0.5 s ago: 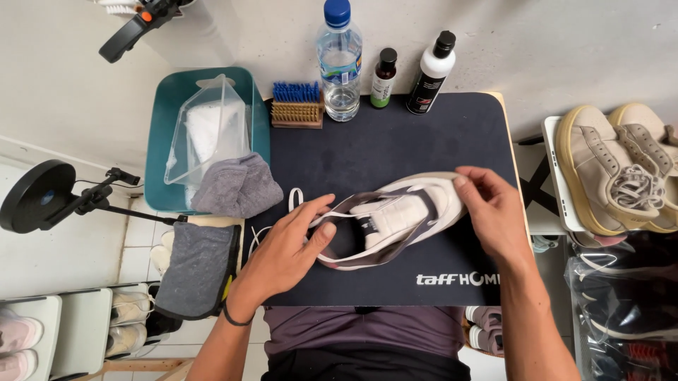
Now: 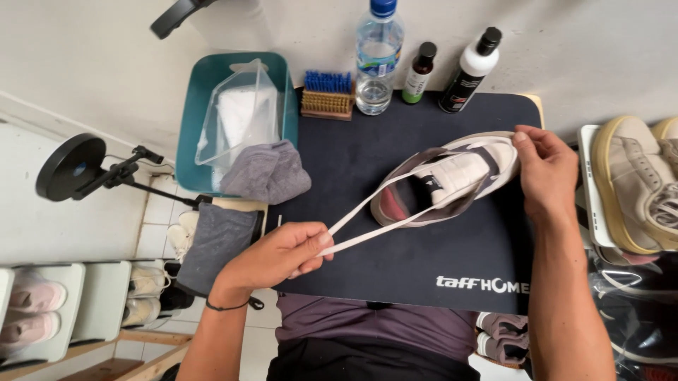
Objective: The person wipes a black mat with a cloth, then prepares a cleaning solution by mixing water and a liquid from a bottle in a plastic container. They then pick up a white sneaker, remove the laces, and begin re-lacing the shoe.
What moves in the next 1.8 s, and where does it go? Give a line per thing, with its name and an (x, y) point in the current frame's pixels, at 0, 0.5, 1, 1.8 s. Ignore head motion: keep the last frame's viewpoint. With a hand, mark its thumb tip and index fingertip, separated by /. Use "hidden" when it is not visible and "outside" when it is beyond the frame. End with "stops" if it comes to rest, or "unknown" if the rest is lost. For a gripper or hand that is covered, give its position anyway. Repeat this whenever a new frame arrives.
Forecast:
white shoelace: (366, 235) (375, 234) (435, 217) (443, 175)
left hand: (331, 235)/(326, 263) (344, 237)/(329, 194) (434, 180)/(425, 175) (416, 188)/(408, 194)
right hand: (517, 136)/(516, 129) (521, 136)/(518, 129) (504, 137)/(503, 127) (513, 132)/(503, 130)

